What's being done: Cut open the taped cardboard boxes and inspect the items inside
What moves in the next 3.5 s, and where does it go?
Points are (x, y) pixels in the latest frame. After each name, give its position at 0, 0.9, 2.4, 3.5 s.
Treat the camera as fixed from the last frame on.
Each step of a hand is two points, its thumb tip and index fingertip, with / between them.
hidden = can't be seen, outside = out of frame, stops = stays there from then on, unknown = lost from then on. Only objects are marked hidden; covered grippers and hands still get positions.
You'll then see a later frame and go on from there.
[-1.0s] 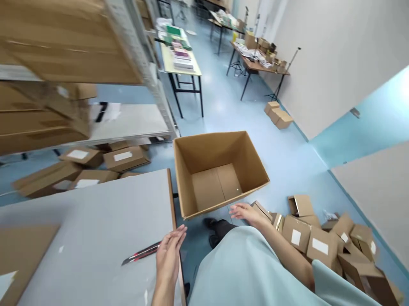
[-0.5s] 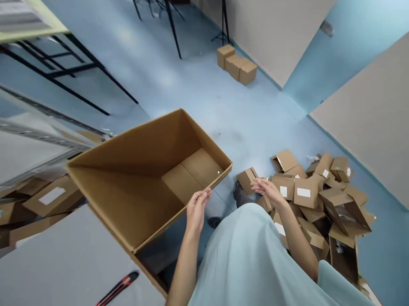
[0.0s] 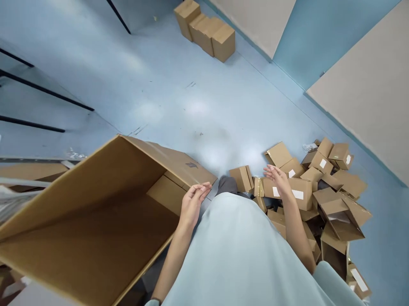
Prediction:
left hand: (205, 186)/(202, 190) (217, 75)/(212, 87) outside outside
right hand: (271, 166)/(266, 167) (286, 66)/(281, 77) outside outside

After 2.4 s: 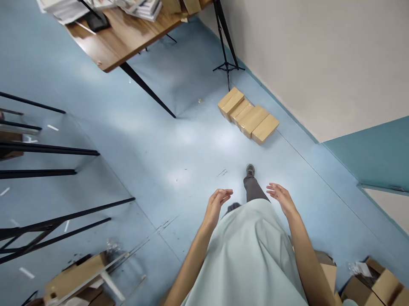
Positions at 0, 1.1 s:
left hand: (227, 191)/(228, 197) (221, 107)/(215, 101)
right hand: (272, 185)/(269, 186) (220, 106)/(221, 116)

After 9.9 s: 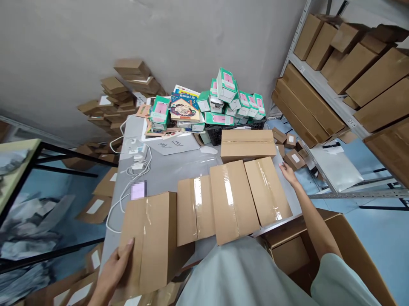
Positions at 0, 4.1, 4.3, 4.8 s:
large taped cardboard box: (150, 242) (148, 178) stops
small taped cardboard box: (195, 208) (189, 168) stops
medium taped cardboard box: (233, 201) (224, 209) (224, 209) (229, 201)
narrow taped cardboard box: (267, 190) (257, 203) (257, 203) (264, 192)
long taped cardboard box with white label: (248, 144) (111, 274) (156, 246) (157, 246)
left hand: (126, 241)/(128, 244) outside (104, 296)/(104, 284) (220, 227)/(206, 212)
right hand: (277, 162)/(277, 162) (169, 266)/(182, 234) (184, 264)/(198, 234) (284, 210)/(289, 203)

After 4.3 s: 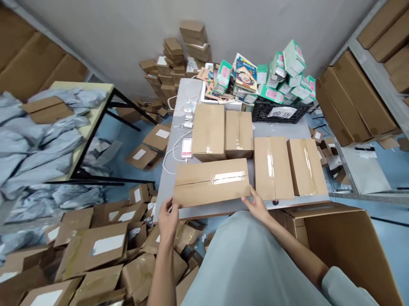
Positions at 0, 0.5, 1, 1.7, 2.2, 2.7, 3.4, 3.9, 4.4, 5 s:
medium taped cardboard box: (273, 167) (271, 166) (272, 161) (268, 126) stops
narrow taped cardboard box: (307, 167) (307, 164) (308, 159) (296, 123) stops
long taped cardboard box with white label: (212, 182) (212, 182) (212, 182) (212, 182) (214, 185) (233, 181) (235, 185) (235, 185) (239, 180) (240, 184)
red and black utility knife: hidden hidden hidden (276, 188) (269, 182) (269, 183) (285, 205) (283, 191) (274, 180) (289, 184)
left hand: (175, 204)/(172, 198) (262, 183)/(248, 170) (266, 169)/(257, 167) (242, 156)/(230, 149) (178, 194)/(175, 195) (202, 193)/(202, 187) (187, 154)/(185, 149) (186, 166)/(184, 161) (209, 188)/(209, 184) (207, 195)/(212, 199)
right hand: (240, 197)/(242, 184) (319, 185)/(319, 185) (313, 178)/(307, 179) (281, 170)/(284, 169) (267, 185)/(269, 186) (265, 180)/(269, 185) (282, 201)/(286, 204) (282, 190)/(284, 193) (274, 182)/(275, 184) (286, 186)/(289, 186)

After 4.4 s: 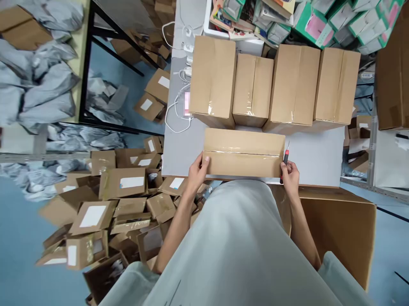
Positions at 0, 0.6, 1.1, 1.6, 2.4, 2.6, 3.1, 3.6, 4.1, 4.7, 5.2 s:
long taped cardboard box with white label: (243, 153) (244, 155) (247, 153) (248, 158) (250, 168) (249, 166) (248, 158) (248, 151) (248, 157) (247, 155) (247, 166)
red and black utility knife: (285, 162) (299, 165) (299, 169) stops
left hand: (209, 157)/(211, 151) (208, 162)/(214, 165) (223, 172)/(220, 167) (218, 165)/(219, 159) (211, 171)/(214, 164) (213, 164)/(215, 159) (216, 168)/(214, 162) (218, 171)/(219, 168) (217, 164)/(219, 162) (222, 177)/(220, 172) (212, 167)/(214, 165)
right hand: (283, 163)/(283, 164) (294, 166)/(297, 166) (272, 177)/(273, 172) unknown

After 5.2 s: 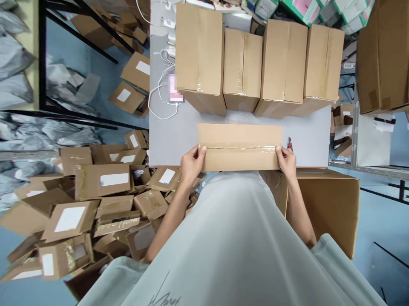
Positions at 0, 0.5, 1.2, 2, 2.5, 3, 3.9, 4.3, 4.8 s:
large taped cardboard box: (200, 54) (200, 54) (200, 54) (200, 55) (219, 69) (234, 59) stops
small taped cardboard box: (242, 66) (242, 66) (242, 66) (243, 69) (254, 82) (274, 70) stops
medium taped cardboard box: (284, 65) (284, 65) (284, 65) (282, 74) (297, 85) (310, 71) stops
narrow taped cardboard box: (323, 65) (323, 65) (323, 65) (326, 71) (341, 82) (349, 72) stops
long taped cardboard box with white label: (240, 147) (255, 147) (249, 145) (229, 147) (229, 147) (229, 147) (240, 144) stops
red and black utility knife: (289, 145) (289, 145) (289, 145) (289, 145) (289, 145) (289, 145) (277, 134) (224, 141) (215, 144)
left hand: (205, 148)/(206, 148) (213, 148)/(216, 143) (210, 143)/(212, 138) (191, 74)/(185, 73) (214, 88)/(203, 84) (222, 93)/(207, 85) (211, 149)/(207, 132) (212, 151)/(210, 132) (215, 151)/(211, 132)

